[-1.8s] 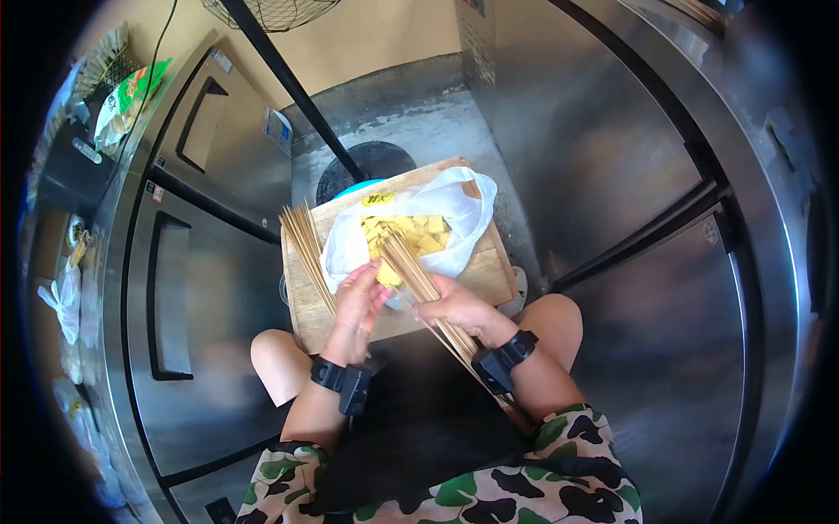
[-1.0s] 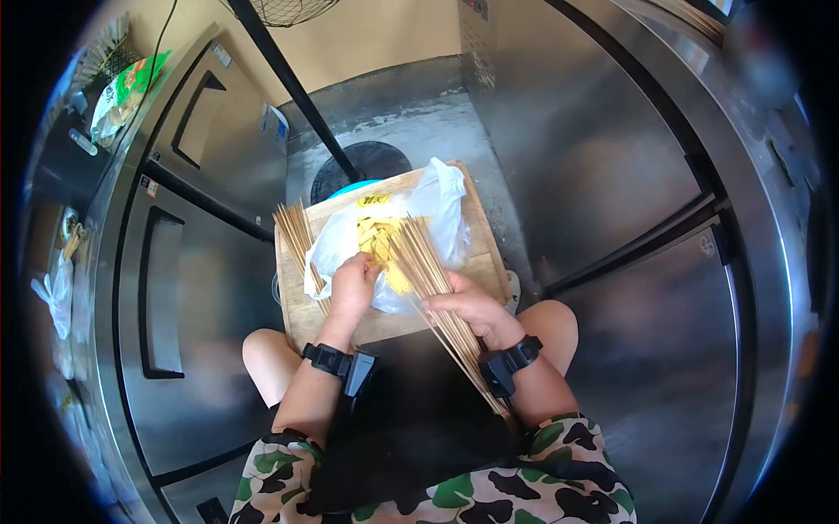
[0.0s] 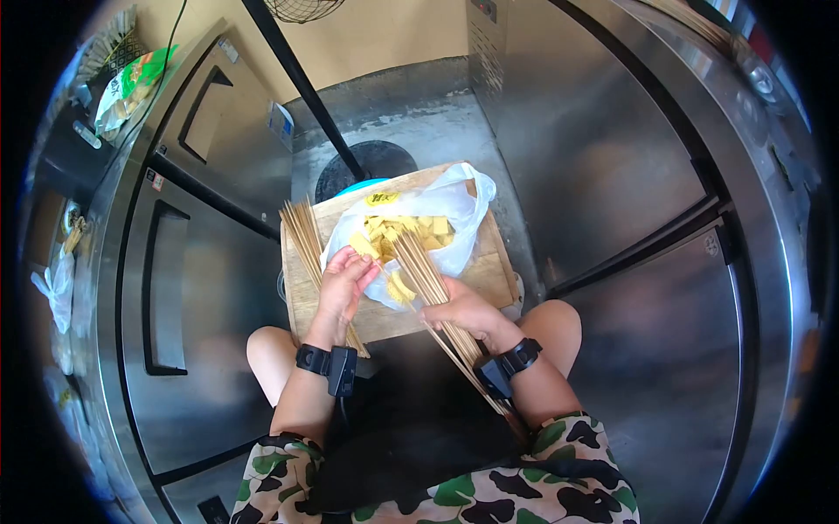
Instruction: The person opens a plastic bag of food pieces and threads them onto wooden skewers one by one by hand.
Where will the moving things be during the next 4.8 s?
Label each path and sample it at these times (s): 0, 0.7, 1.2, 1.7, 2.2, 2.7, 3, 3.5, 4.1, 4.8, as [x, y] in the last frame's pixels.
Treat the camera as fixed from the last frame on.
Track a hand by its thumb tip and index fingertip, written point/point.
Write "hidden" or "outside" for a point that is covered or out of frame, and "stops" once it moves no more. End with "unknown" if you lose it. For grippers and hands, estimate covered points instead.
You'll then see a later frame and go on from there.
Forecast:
bundle of wooden skewers: [443, 314] [446, 316] [438, 321] [441, 322] [454, 316] [467, 310] [457, 314] stops
yellow food slice: [363, 246] [372, 258] [370, 273] [374, 278] [412, 282] [427, 277] [417, 285] [410, 296] hidden hidden
yellow food slice: hidden hidden hidden hidden hidden [409, 240] [371, 245] [373, 252] [377, 255] [398, 275]
left hand: [366, 257]/[363, 249] [374, 262]/[371, 251] [363, 259]/[365, 260] [365, 260]/[374, 259] [403, 265]/[405, 270] [410, 250]/[403, 244] [375, 244]/[375, 241] [366, 248]/[365, 241] [382, 262]/[383, 254] [393, 260]/[398, 263]
right hand: [421, 316]/[410, 287] [421, 317]/[411, 292] [418, 324]/[407, 301] [420, 328]/[407, 304] [437, 313]/[427, 284] [452, 307]/[446, 289] [435, 311]/[430, 295] [428, 312]/[426, 299] stops

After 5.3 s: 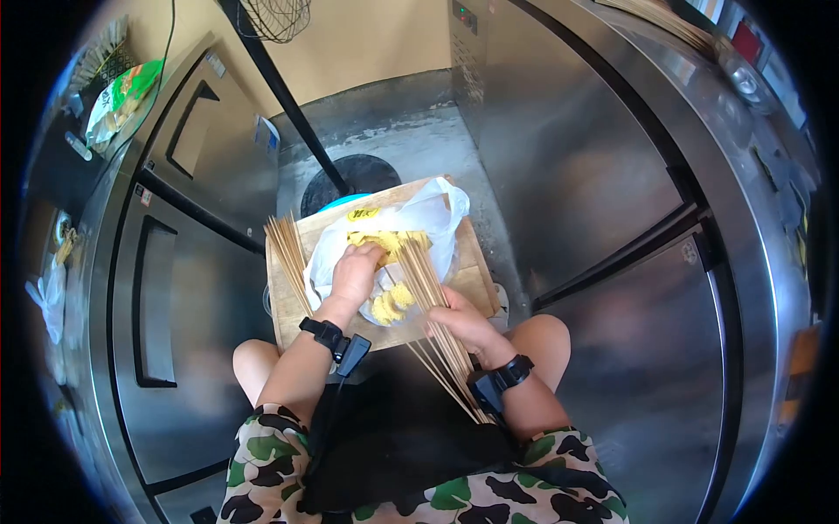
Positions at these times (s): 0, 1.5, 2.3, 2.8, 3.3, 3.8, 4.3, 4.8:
yellow food slice: hidden [348, 269] [354, 262] [360, 271] [366, 280] [390, 298] hidden hidden
left hand: [372, 265]/[382, 254] [349, 276]/[349, 266] [353, 272]/[349, 264] [362, 278]/[359, 267] [359, 269]/[359, 266] [381, 281]/[387, 283] [368, 264]/[374, 259] [351, 269]/[349, 259]
right hand: [424, 315]/[414, 293] [411, 317]/[404, 297] [406, 328]/[395, 302] [405, 325]/[397, 304] [403, 327]/[392, 304] [407, 325]/[398, 300] [424, 313]/[416, 293] [409, 319]/[409, 289]

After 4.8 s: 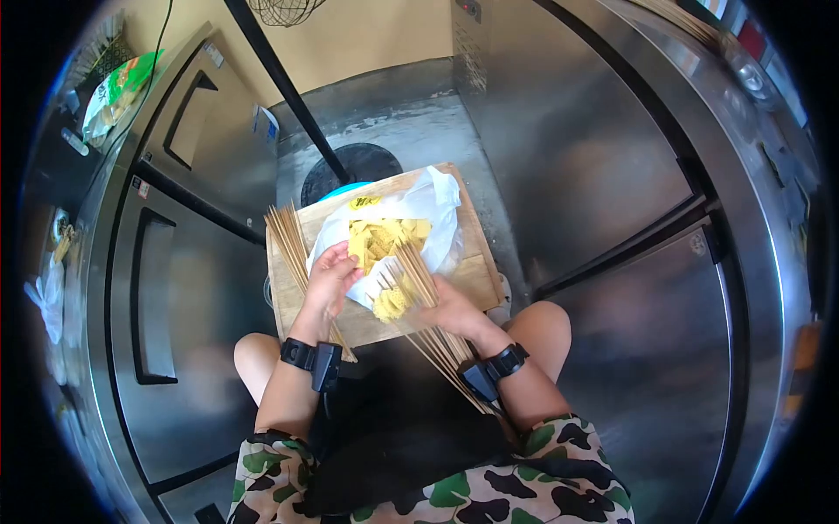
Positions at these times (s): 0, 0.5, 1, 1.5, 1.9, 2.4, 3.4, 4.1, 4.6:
yellow food slice: [358, 249] [377, 262] [361, 251] [367, 255] [374, 267] [408, 291] hidden hidden hidden
left hand: [354, 258]/[352, 248] [373, 266]/[374, 261] [357, 254]/[356, 251] [365, 259]/[365, 253] [363, 257]/[368, 255] [395, 272]/[398, 273] [367, 250]/[370, 236] [366, 249]/[365, 240] [371, 256]/[365, 242]
right hand: [414, 309]/[414, 278] [414, 309]/[406, 284] [411, 312]/[409, 296] [409, 311]/[409, 293] [411, 316]/[403, 292] [414, 306]/[408, 278] [418, 306]/[413, 282] [411, 311]/[405, 289] [412, 315]/[407, 293]

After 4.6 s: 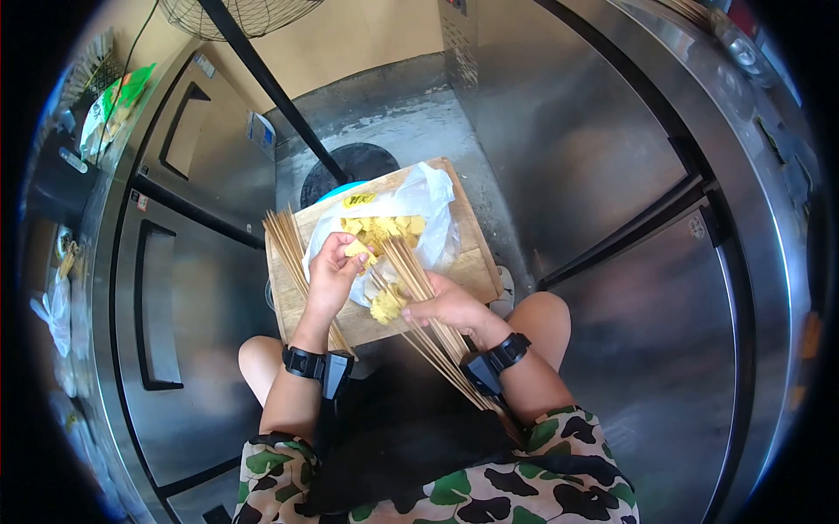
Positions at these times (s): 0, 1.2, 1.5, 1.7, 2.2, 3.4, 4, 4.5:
bundle of wooden skewers: [429, 312] [434, 306] [438, 301] [436, 302] [429, 308] [427, 309] [439, 300] [442, 300]
yellow food slice: hidden hidden hidden [354, 242] [359, 240] [383, 268] [406, 274] [409, 274]
left hand: [364, 255]/[357, 242] [360, 256]/[364, 242] [350, 261]/[358, 250] [347, 250]/[349, 242] [363, 254]/[356, 243] [371, 259]/[378, 256] [358, 257]/[366, 250] [349, 244]/[342, 244]
right hand: [405, 312]/[400, 291] [413, 300]/[406, 276] [424, 295]/[412, 274] [419, 296]/[411, 278] [406, 305]/[399, 281] [402, 308]/[397, 277] [424, 295]/[415, 270] [426, 290]/[416, 266]

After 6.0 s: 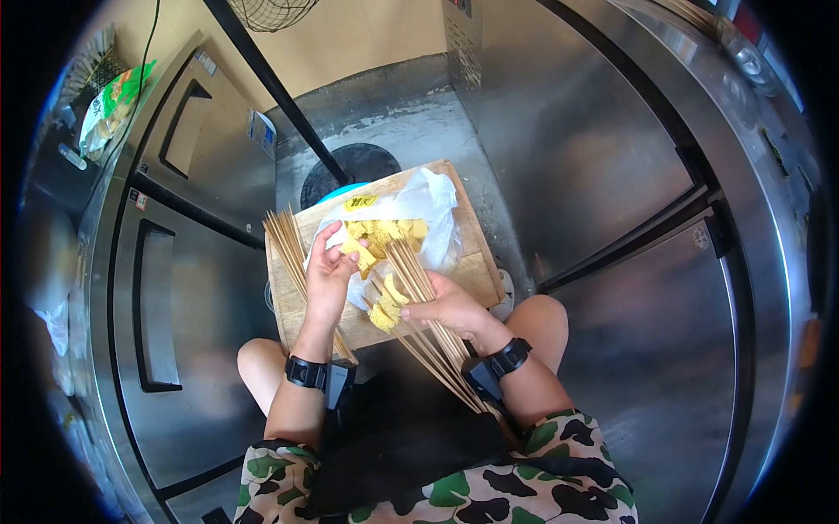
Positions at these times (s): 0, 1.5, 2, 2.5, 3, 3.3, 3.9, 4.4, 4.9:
bundle of wooden skewers: [429, 312] [448, 303] [431, 311] [432, 312] [428, 315] [435, 312] [445, 305] stops
yellow food slice: hidden [358, 233] [362, 256] [366, 253] [372, 272] [399, 289] [410, 277] stops
left hand: [357, 254]/[344, 225] [359, 242]/[353, 233] [359, 255]/[363, 250] [364, 255]/[365, 245] [360, 256]/[368, 257] [383, 270]/[388, 270] [358, 256]/[362, 251] [352, 262]/[357, 254] [350, 253]/[346, 246]
right hand: [403, 313]/[397, 286] [432, 300]/[422, 272] [410, 309]/[406, 275] [410, 312]/[404, 277] [406, 317]/[398, 278] [411, 310]/[409, 273] [426, 297]/[419, 265] [427, 297]/[416, 274] [429, 296]/[420, 274]

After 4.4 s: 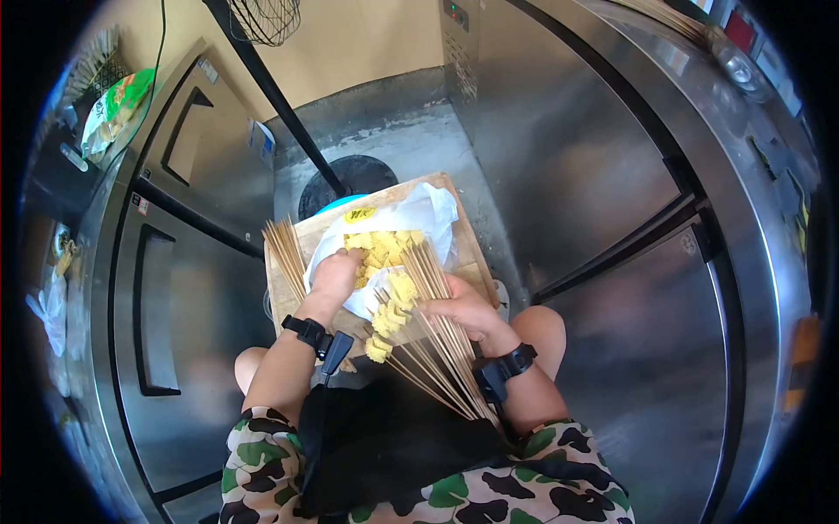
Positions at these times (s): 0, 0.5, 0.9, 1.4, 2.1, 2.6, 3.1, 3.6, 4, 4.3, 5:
bundle of wooden skewers: [438, 313] [441, 313] [440, 313] [438, 311] [428, 319] [425, 319] [426, 320] [424, 323] [431, 319] stops
yellow food slice: hidden [354, 260] [369, 265] [365, 261] [374, 273] [372, 258] [379, 273] [383, 286] hidden hidden hidden
left hand: [351, 271]/[356, 263] [349, 263]/[345, 255] [370, 278]/[364, 267] [366, 264]/[357, 260] [367, 268]/[371, 266] [369, 263]/[367, 255] [378, 278]/[380, 272] [376, 272]/[382, 273] [369, 261]/[360, 258] [377, 265]/[366, 257] [358, 257]/[363, 254]
right hand: [425, 305]/[414, 283] [426, 304]/[417, 283] [421, 304]/[413, 281] [421, 303]/[411, 285] [409, 308]/[405, 287] [406, 313]/[403, 282] [405, 312]/[404, 283] [403, 317]/[399, 287] [413, 312]/[411, 275] stops

